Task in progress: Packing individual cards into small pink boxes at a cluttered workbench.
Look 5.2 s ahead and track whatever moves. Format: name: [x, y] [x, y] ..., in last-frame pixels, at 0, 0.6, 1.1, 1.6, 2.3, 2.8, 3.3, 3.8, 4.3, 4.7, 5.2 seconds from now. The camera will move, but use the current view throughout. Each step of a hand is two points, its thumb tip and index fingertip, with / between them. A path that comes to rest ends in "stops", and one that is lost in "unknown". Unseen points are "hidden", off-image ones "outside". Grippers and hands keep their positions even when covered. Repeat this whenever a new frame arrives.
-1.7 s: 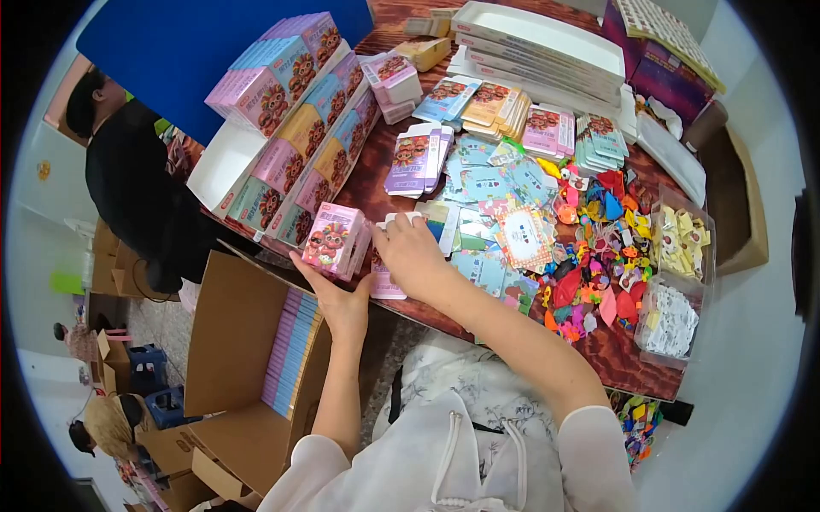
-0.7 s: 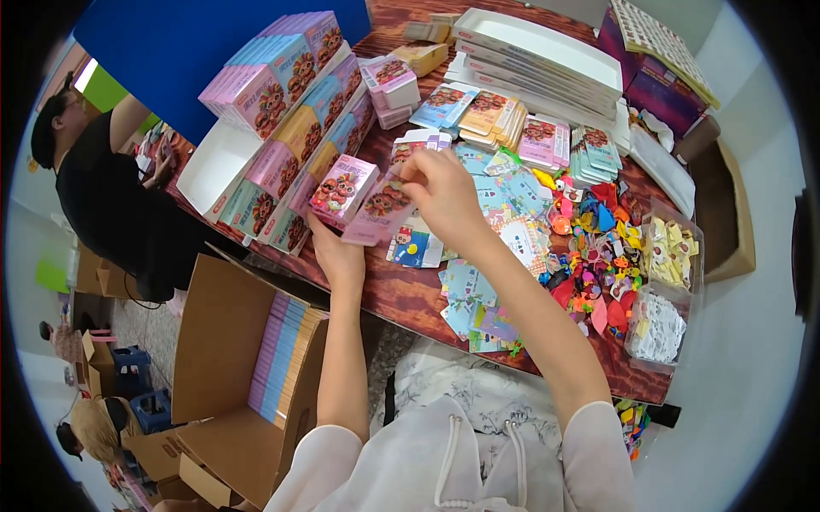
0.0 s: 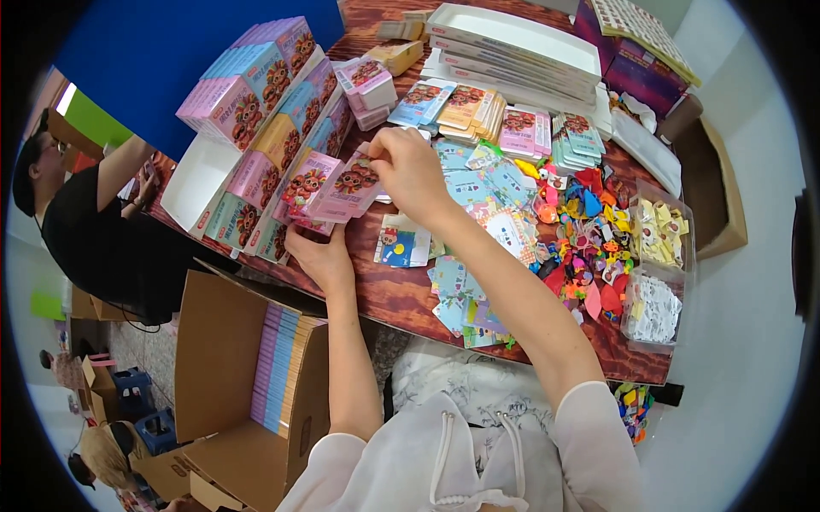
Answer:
stack of small pink boxes: [306, 195] [317, 196] [329, 183] [334, 176] stops
small pink cartoon box: [348, 184] [361, 146] [366, 164] [375, 159] [353, 168] [455, 283] [530, 341] [536, 341] [516, 348] [514, 353] [522, 323]
left hand: [343, 219]/[292, 221] [342, 222]/[296, 223] [351, 210]/[306, 210] [354, 208]/[291, 204] [338, 191]/[315, 169] [474, 329]/[485, 266] [528, 348]/[538, 321] [509, 343]/[523, 308] [502, 347]/[506, 303] [502, 351]/[510, 300] [505, 328]/[507, 273]
right hand: [375, 162]/[382, 156] [370, 130]/[362, 128] [378, 149]/[367, 145] [402, 144]/[396, 141] [365, 143]/[357, 136] [480, 275]/[478, 268] [556, 333]/[552, 312] [559, 327]/[558, 312] [529, 338]/[531, 326] [536, 334]/[535, 318] [557, 310]/[553, 300]

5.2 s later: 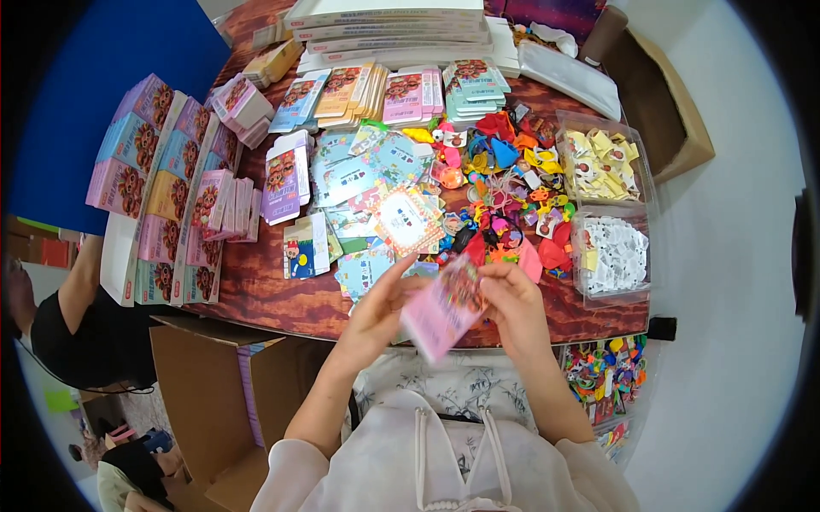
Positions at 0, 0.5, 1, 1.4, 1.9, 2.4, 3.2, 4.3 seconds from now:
small pink cartoon box: [443, 308] [410, 267] [402, 261] [393, 264] [400, 271] [409, 277] [380, 283] [379, 282]
small orange toy: hidden hidden hidden [455, 186] hidden hidden [378, 280] hidden
light blue picture card: hidden hidden hidden hidden hidden hidden [419, 270] [372, 277]
left hand: [422, 319]/[414, 258] [421, 310]/[391, 251] [415, 302]/[384, 246] [397, 296]/[366, 244] [399, 303]/[376, 250] [410, 314]/[386, 259] [399, 289]/[349, 245] [398, 291]/[352, 245]
right hand: [482, 284]/[476, 273] [506, 202]/[502, 192] [502, 176]/[505, 175] [455, 179]/[465, 185] [425, 247]/[427, 238] [468, 209]/[451, 202] [433, 280]/[444, 266] [400, 299]/[397, 293]

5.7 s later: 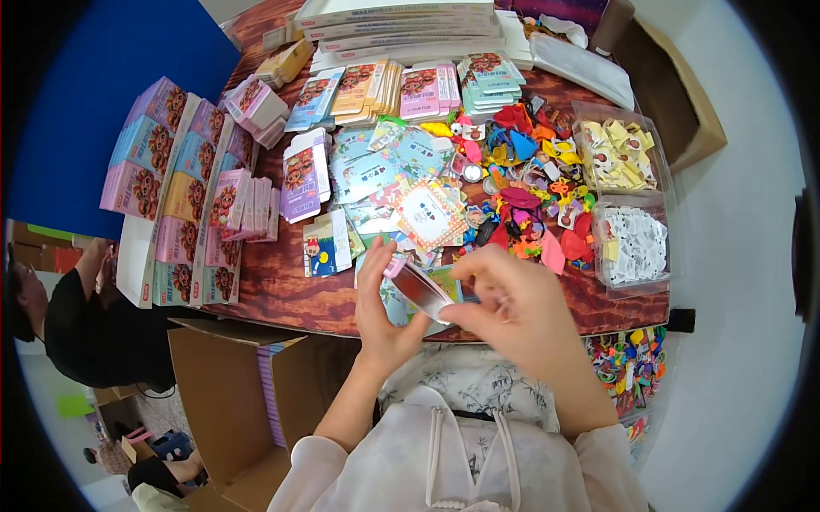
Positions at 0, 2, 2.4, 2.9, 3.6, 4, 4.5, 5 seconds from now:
small pink cartoon box: [418, 288] [428, 288] [428, 279] [466, 280] stops
left hand: [429, 301]/[388, 252] [425, 312]/[405, 257] [433, 307]/[412, 253] [461, 314]/[454, 252] stops
right hand: [446, 309]/[459, 292] [451, 293]/[457, 279] [458, 290]/[452, 276] [634, 245]/[633, 244] [643, 226]/[636, 232] [619, 249]/[625, 244] [634, 229]/[636, 223] [641, 226]/[640, 230]

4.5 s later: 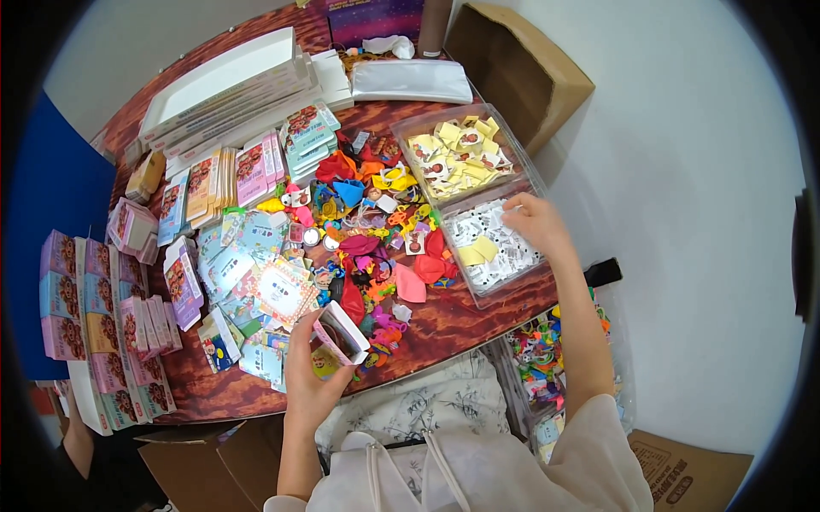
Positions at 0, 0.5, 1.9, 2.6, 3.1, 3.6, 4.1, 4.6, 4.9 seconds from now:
small pink cartoon box: [340, 334] [340, 337] [353, 318] [376, 349] [379, 353] [382, 357] [383, 364] [386, 370] [355, 345]
light blue picture card: hidden hidden [347, 310] [365, 332] [369, 334] hidden hidden hidden hidden
left hand: [349, 363]/[317, 314] [349, 368]/[317, 317] [370, 351]/[319, 314] [357, 373]/[342, 334] [359, 374]/[349, 336] [360, 378]/[346, 330] [365, 381]/[352, 332] [368, 379]/[366, 345] [356, 371]/[309, 328]
right hand: [505, 218]/[506, 211] [510, 212]/[512, 216] [361, 345]/[350, 319] [384, 330]/[381, 290] [389, 330]/[386, 323] [374, 348]/[370, 336] [378, 345]/[376, 340] [389, 353]/[378, 346] [356, 330]/[344, 322]

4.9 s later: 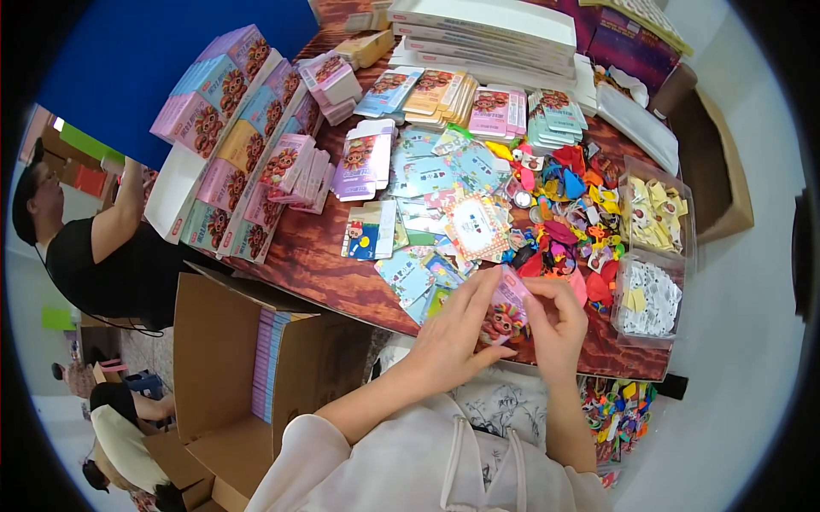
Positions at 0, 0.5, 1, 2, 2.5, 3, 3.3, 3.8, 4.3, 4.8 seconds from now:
small pink cartoon box: [505, 311] [278, 142] [290, 140] [281, 151] stops
bunch of flat orange boxes: [436, 95] [436, 95] [436, 95] [436, 95] [448, 87] [451, 92] [451, 90] [440, 80] [436, 75] [444, 87]
left hand: [503, 333]/[499, 272] [292, 157]/[260, 130] [295, 164]/[287, 139] [467, 384]/[489, 279] [461, 113]/[434, 97] [465, 116]/[435, 91] [465, 111]/[436, 82] [446, 106]/[412, 68] [440, 98]/[414, 67] [446, 96]/[429, 73]
right hand: [524, 299]/[522, 286] [483, 318]/[477, 307] [484, 324]/[478, 315] [479, 341]/[476, 333] [494, 323]/[491, 313] [500, 312]/[497, 301] [504, 316]/[500, 305] [507, 315]/[504, 306] [506, 314]/[504, 303] [452, 84]/[429, 93]

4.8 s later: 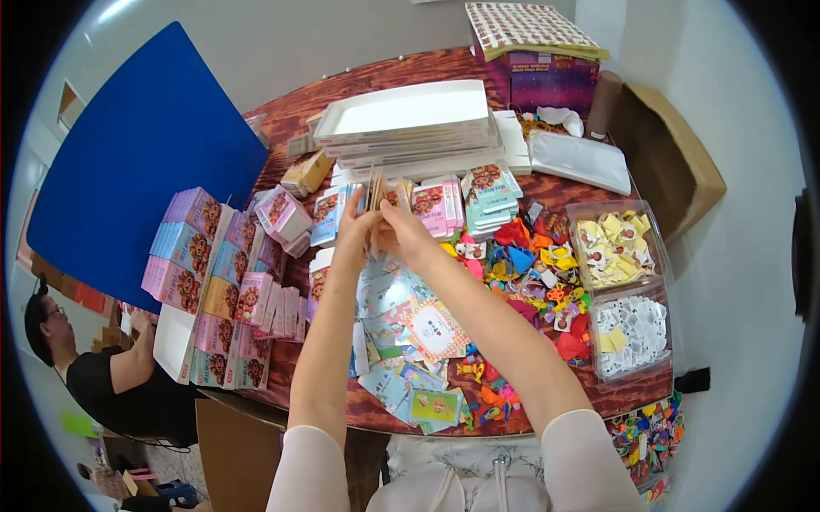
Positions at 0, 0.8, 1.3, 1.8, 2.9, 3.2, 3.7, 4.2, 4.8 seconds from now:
bunch of flat orange boxes: [375, 202] [424, 300] [426, 353] [376, 390] [358, 372] [354, 370] [328, 366] [346, 368] [350, 363]
small pile of cards with dark blue top card: [342, 356] [342, 356] [342, 356] [342, 356] hidden hidden [340, 360] [370, 355] [412, 348]
left hand: [379, 211]/[362, 187] [441, 351]/[411, 276] [438, 398]/[412, 332] [390, 419]/[363, 366] [357, 395]/[347, 371] [369, 397]/[352, 374] [333, 393]/[321, 366] [352, 394]/[335, 369] [371, 381]/[331, 354]
right hand: [378, 201]/[363, 214] [440, 322]/[439, 294] [442, 382]/[440, 345] [393, 406]/[386, 375] [383, 401]/[388, 376] [376, 391]/[379, 382] [357, 378]/[360, 368] [385, 377]/[378, 348] [428, 419]/[414, 390]

